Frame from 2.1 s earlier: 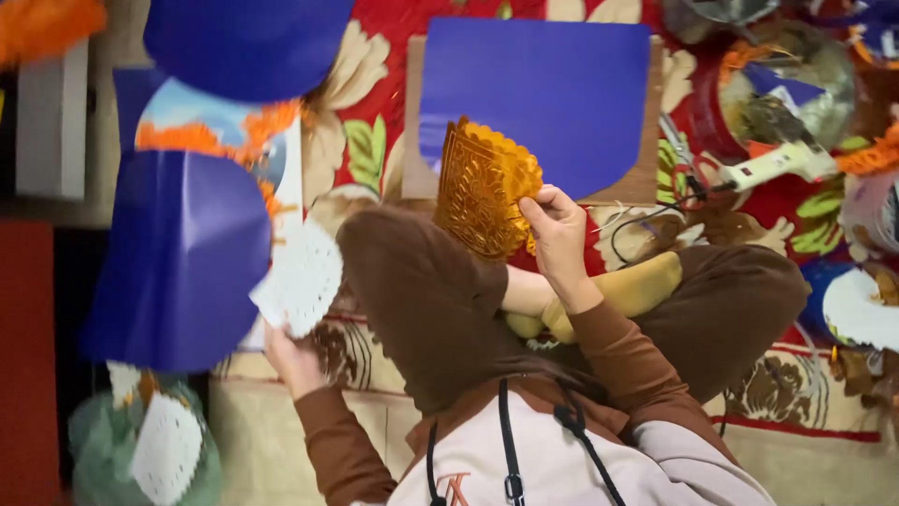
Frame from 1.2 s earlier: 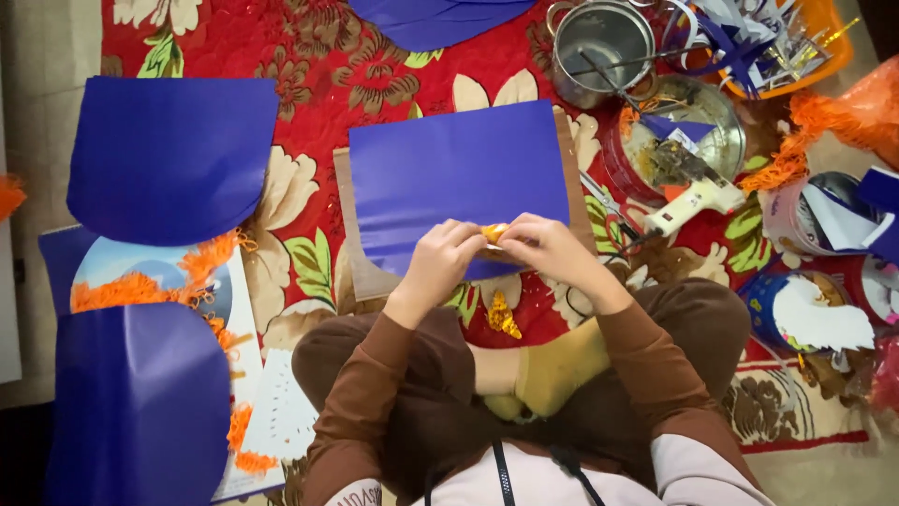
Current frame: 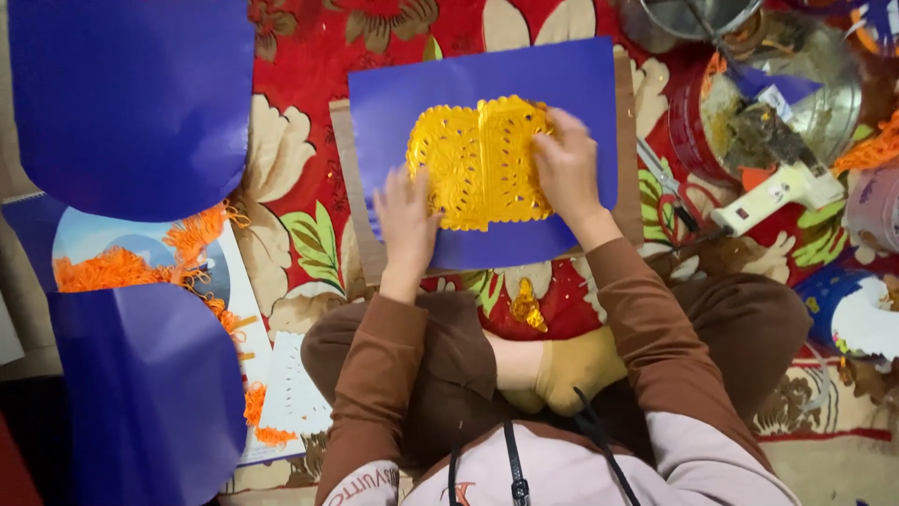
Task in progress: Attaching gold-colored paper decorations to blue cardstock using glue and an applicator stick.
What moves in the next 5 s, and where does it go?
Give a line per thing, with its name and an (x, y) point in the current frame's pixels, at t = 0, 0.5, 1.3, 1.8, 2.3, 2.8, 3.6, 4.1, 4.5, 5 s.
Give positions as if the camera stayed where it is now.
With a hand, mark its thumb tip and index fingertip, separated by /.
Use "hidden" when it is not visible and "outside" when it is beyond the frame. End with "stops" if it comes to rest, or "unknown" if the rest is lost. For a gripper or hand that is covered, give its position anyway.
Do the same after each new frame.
gold foil paper cutout with white back: (515, 159) (527, 150) (526, 146) (526, 146) (525, 146) (536, 134) (535, 189) (539, 178) (541, 177) (521, 202)
left hand: (441, 217)/(426, 168) (474, 203)/(463, 161) (474, 199)/(459, 158) (473, 200)/(458, 157) (473, 199)/(461, 157) (459, 197)/(461, 163) (454, 190)/(454, 162) (451, 190)/(454, 157) (451, 191)/(453, 157) (476, 201)/(478, 150)
right hand: (534, 143)/(533, 134) (499, 181)/(500, 143) (505, 184)/(501, 143) (505, 182)/(502, 144) (501, 180)/(496, 140) (526, 159)/(517, 134) (570, 194)/(557, 175) (573, 174)/(560, 155) (577, 173)/(564, 153) (545, 186)/(534, 175)

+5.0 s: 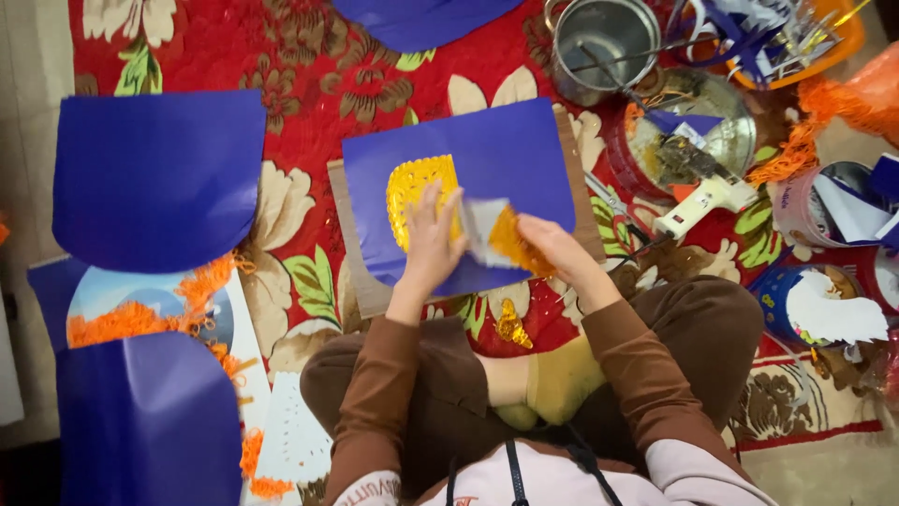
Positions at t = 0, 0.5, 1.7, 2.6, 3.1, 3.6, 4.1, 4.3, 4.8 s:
gold foil paper cutout with white back: (503, 236) (487, 230) (642, 360) (626, 360) (635, 354) (631, 353) (637, 338) (645, 340) (636, 342)
glue applicator stick: (610, 76) (601, 55) (782, 356) (792, 420) (819, 444) (823, 433) (787, 444) (775, 446) (799, 447)
left hand: (464, 240)/(460, 194) (462, 222)/(458, 218) (599, 339)/(613, 296) (605, 334)/(608, 292) (607, 348)/(618, 316) (598, 353)/(606, 341) (591, 344)/(603, 341) (597, 342)/(610, 339) (590, 342)/(601, 339)
right hand: (521, 220)/(512, 213) (562, 97)/(562, 102) (759, 364)/(734, 340) (758, 450)/(746, 424) (776, 468)/(761, 443) (777, 454)/(764, 429) (780, 472)/(761, 447) (770, 470)/(749, 446) (813, 483)/(792, 456)

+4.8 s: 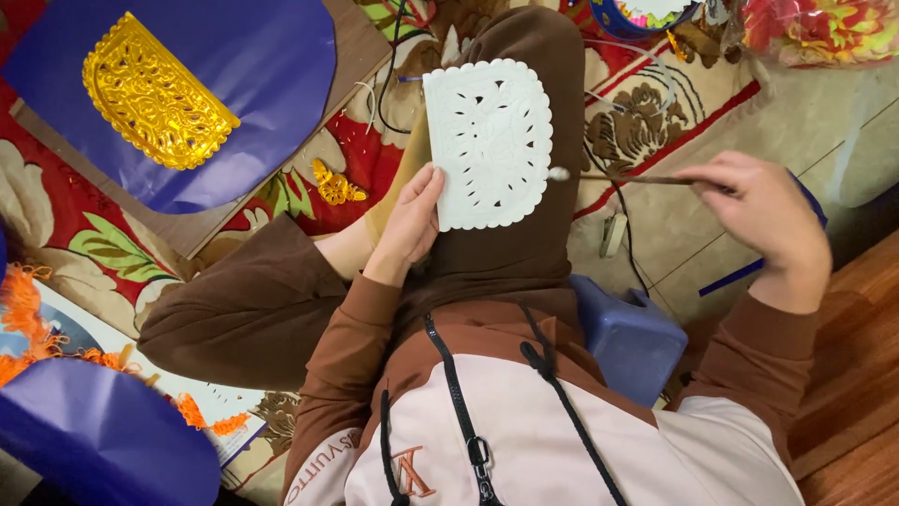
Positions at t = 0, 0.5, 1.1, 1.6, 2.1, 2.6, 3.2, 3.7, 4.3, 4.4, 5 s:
gold foil paper cutout with white back: (487, 145) (508, 141) (521, 159) (521, 167) (518, 170) (519, 173) (515, 167) stops
glue applicator stick: (639, 179) (573, 209) (546, 200) (543, 178) (535, 130) (539, 121) (611, 200) (617, 159) (579, 130) (585, 131) (619, 154)
left hand: (437, 175)/(455, 162) (453, 171)/(473, 159) (452, 170)/(482, 161) (479, 216)/(473, 159) (479, 218)/(468, 154) (477, 223)/(471, 157) (470, 225)/(474, 160) (474, 211)/(463, 156) (474, 215)/(463, 162) (475, 214)/(465, 162) (472, 214)/(469, 167)
right hand: (698, 192)/(674, 175) (625, 210)/(605, 200) (602, 204)/(580, 199) (602, 185)/(585, 179) (607, 159)/(578, 142) (611, 154)/(591, 136) (646, 209)/(639, 195) (636, 186)/(633, 170) (622, 157)/(612, 149) (620, 156)/(608, 149) (649, 174)/(638, 163)

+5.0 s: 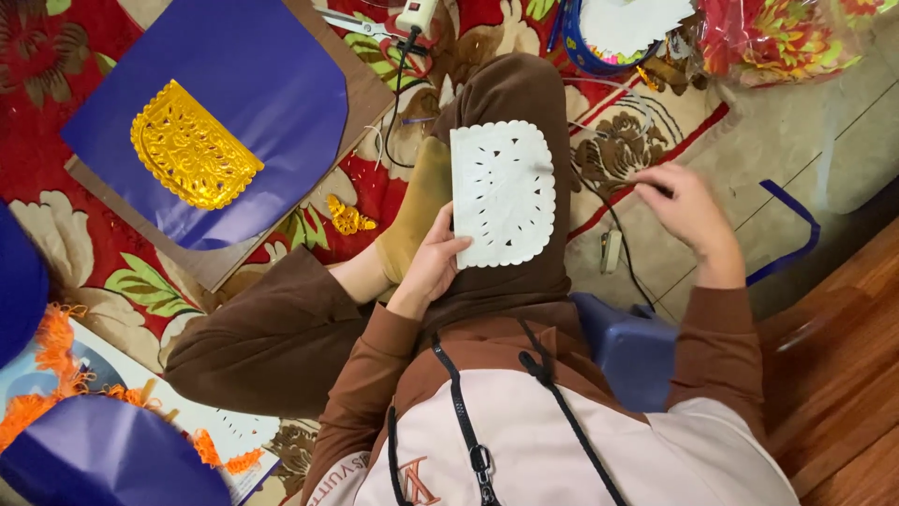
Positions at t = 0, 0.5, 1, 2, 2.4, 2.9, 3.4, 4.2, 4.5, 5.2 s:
gold foil paper cutout: (192, 146) (192, 146) (192, 146) (192, 146) (192, 146) (192, 146) (192, 146) (212, 154) stops
gold foil paper cutout with white back: (501, 194) (504, 199) (500, 198) (331, 197) (314, 146) (310, 90) (315, 93) (310, 89) (310, 90) (296, 94)
glue applicator stick: (601, 179) (577, 146) (587, 226) outside outside stops
left hand: (470, 239)/(465, 196) (473, 243)/(470, 200) (468, 242)/(470, 200) (291, 246)/(279, 200) (219, 195)/(245, 162) (284, 189)/(282, 170) (299, 196)/(294, 170) (290, 205)/(278, 176) (305, 189)/(309, 158) (310, 196)/(313, 160)
right hand: (632, 196)/(621, 186) (615, 171)/(606, 163) (621, 227)/(610, 219) outside (296, 104)/(278, 98) (303, 82)/(306, 68) (308, 84)/(311, 70) (303, 80)/(307, 67) (304, 80)/(307, 66) (296, 77)/(283, 34)

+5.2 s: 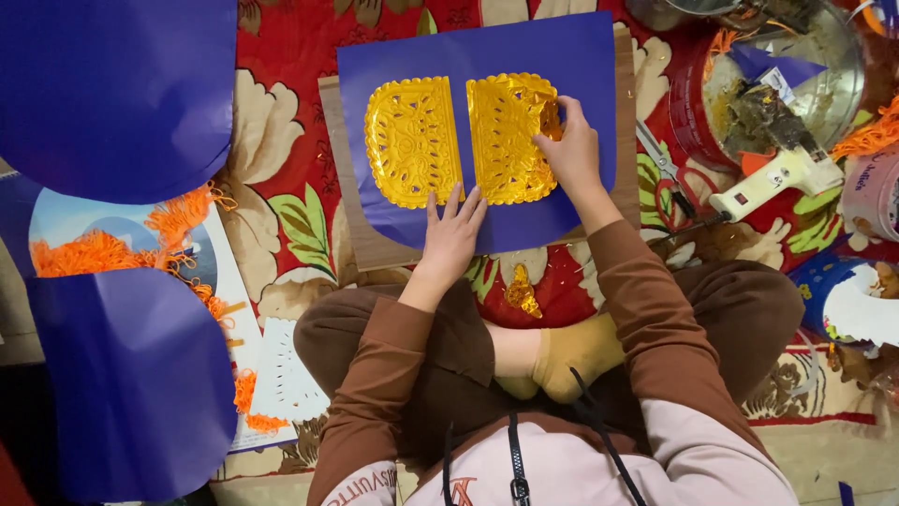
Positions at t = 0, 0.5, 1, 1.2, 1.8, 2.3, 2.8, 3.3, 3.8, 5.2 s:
cream hot glue gun: (784, 170) (784, 170) (784, 170) (784, 170) (784, 170) (784, 170) (761, 101) (784, 129) (784, 129) (827, 104)
round red metal tin: (768, 96) (768, 96) (768, 96) (768, 96) (768, 96) (768, 96) (768, 96) (768, 96) (735, 84) (786, 88)
left hand: (462, 225)/(486, 199) (473, 228)/(479, 197) (470, 225)/(475, 194) (470, 228)/(477, 193) (459, 228)/(480, 195) (462, 230)/(464, 192) (470, 255)/(474, 229) (463, 258)/(463, 237) (463, 259)/(463, 240) (434, 261)/(438, 237)
right hand: (540, 138)/(558, 101) (485, 119)/(481, 88) (480, 109)/(486, 65) (492, 104)/(497, 63) (491, 148)/(483, 116) (730, 162)/(724, 175) (711, 121)/(731, 119) (709, 138)/(706, 111) (687, 130)/(690, 128) (717, 141)/(716, 145)

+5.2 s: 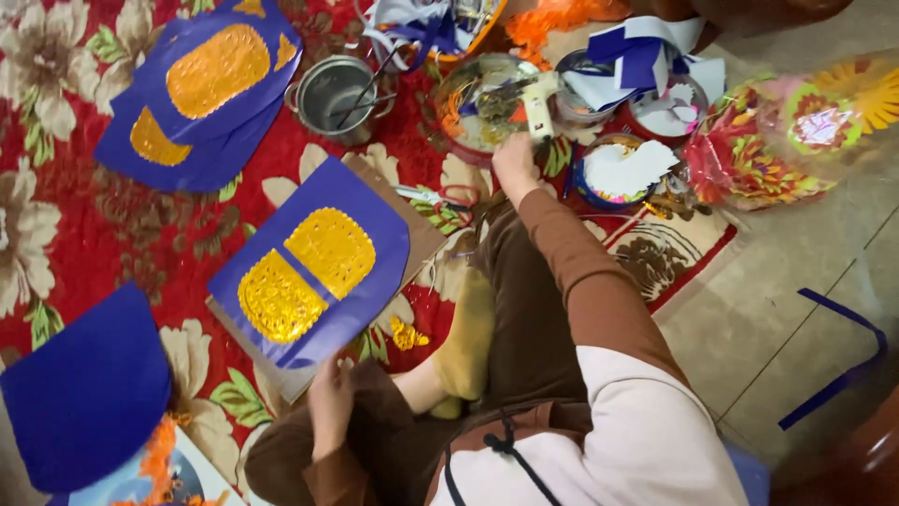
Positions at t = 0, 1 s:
left hand: (346, 372)/(340, 352) (259, 415)/(249, 414)

